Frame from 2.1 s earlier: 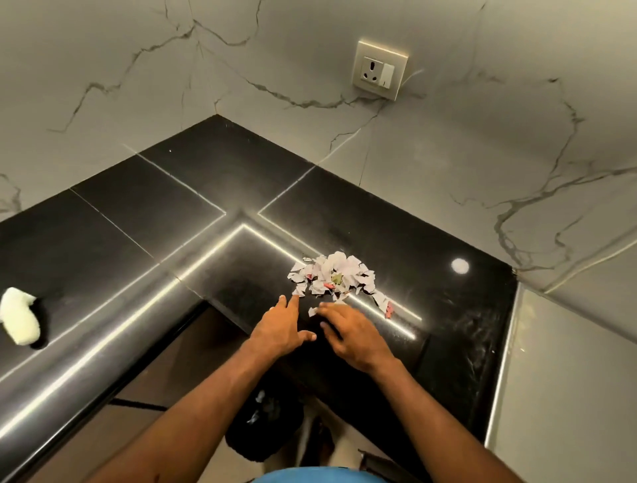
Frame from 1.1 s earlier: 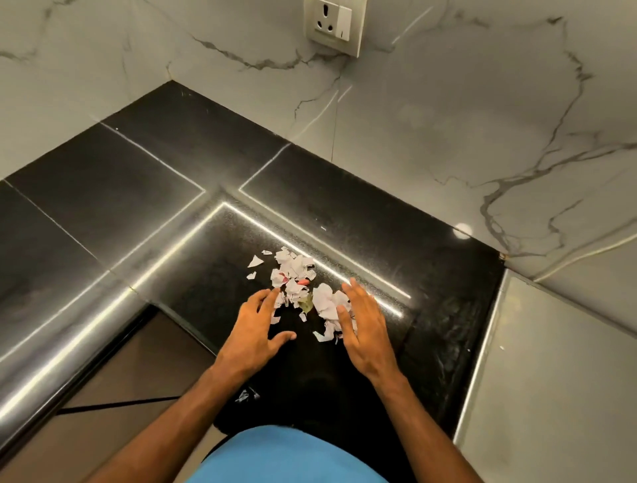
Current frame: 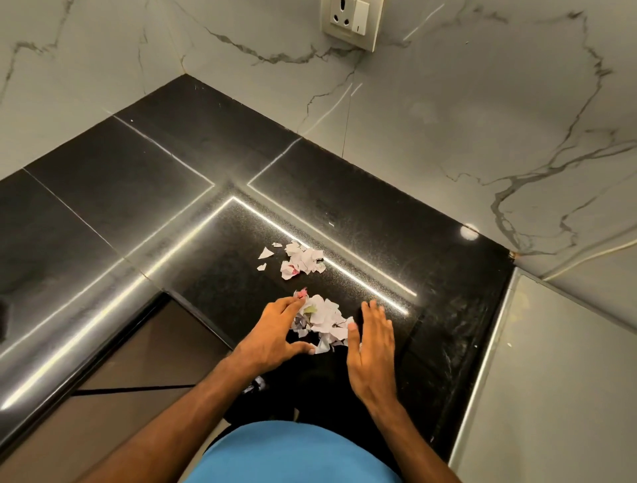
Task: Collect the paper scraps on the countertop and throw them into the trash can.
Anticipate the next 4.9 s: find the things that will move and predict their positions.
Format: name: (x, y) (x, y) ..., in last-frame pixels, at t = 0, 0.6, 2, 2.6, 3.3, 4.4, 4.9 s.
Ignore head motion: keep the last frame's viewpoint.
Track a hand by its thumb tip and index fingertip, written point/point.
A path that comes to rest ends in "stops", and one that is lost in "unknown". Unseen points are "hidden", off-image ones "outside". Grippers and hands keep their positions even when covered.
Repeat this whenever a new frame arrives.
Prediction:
bunch of torn paper scraps: (322, 321) (323, 322) (314, 329) (313, 315) (246, 336) (206, 382) (224, 381)
left hand: (317, 347)/(304, 291) (323, 347)/(308, 287) (307, 331)/(313, 311) (295, 313)/(302, 320) (241, 340)/(243, 342) (200, 393)/(203, 394) (225, 389)/(218, 375)
right hand: (353, 323)/(366, 300) (341, 331)/(343, 310) (322, 326)/(316, 314) (320, 316)/(320, 322) (252, 340)/(254, 340) (219, 380)/(224, 379) (231, 376)/(240, 366)

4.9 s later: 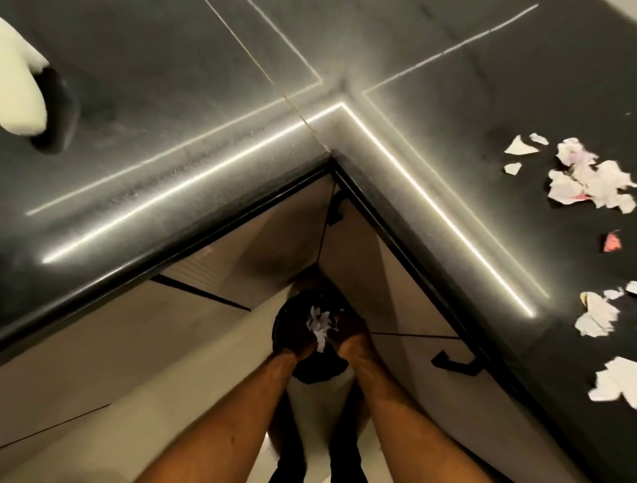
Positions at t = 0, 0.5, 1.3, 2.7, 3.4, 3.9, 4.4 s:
smaller bunch of torn paper scraps: (591, 179) (591, 179) (591, 179) (566, 173) (571, 269) (567, 269) (555, 259)
left hand: (316, 334)/(305, 312) (303, 338)/(299, 322) (434, 363)/(437, 278) (485, 268)/(485, 198) (592, 316)/(560, 197) (600, 318)/(586, 214) (580, 276)/(569, 232)
right hand: (328, 320)/(334, 311) (334, 335)/(335, 321) (532, 410)/(527, 364) (610, 147)/(606, 109) outside/(632, 195) (612, 306)/(627, 212) (605, 275)/(589, 245)

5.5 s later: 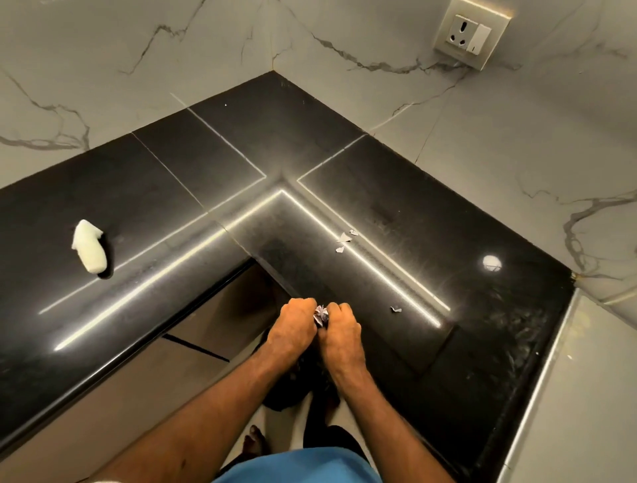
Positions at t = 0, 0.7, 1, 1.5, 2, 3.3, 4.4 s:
smaller bunch of torn paper scraps: (320, 316) (275, 336) (272, 345) hidden hidden hidden hidden
few tiny paper bits: (345, 239) (345, 239) (345, 239) (345, 239) (345, 239) hidden (342, 280)
left hand: (313, 316)/(312, 318) (268, 345)/(269, 344) (268, 349)/(264, 345) (263, 345)/(266, 334) (317, 299)/(311, 270) (326, 309)/(311, 253) (340, 282)/(336, 277)
right hand: (321, 317)/(322, 320) (274, 340)/(273, 337) (281, 349)/(285, 347) (273, 343)/(269, 332) (343, 315)/(355, 288) (339, 276)/(329, 263) (345, 276)/(347, 282)

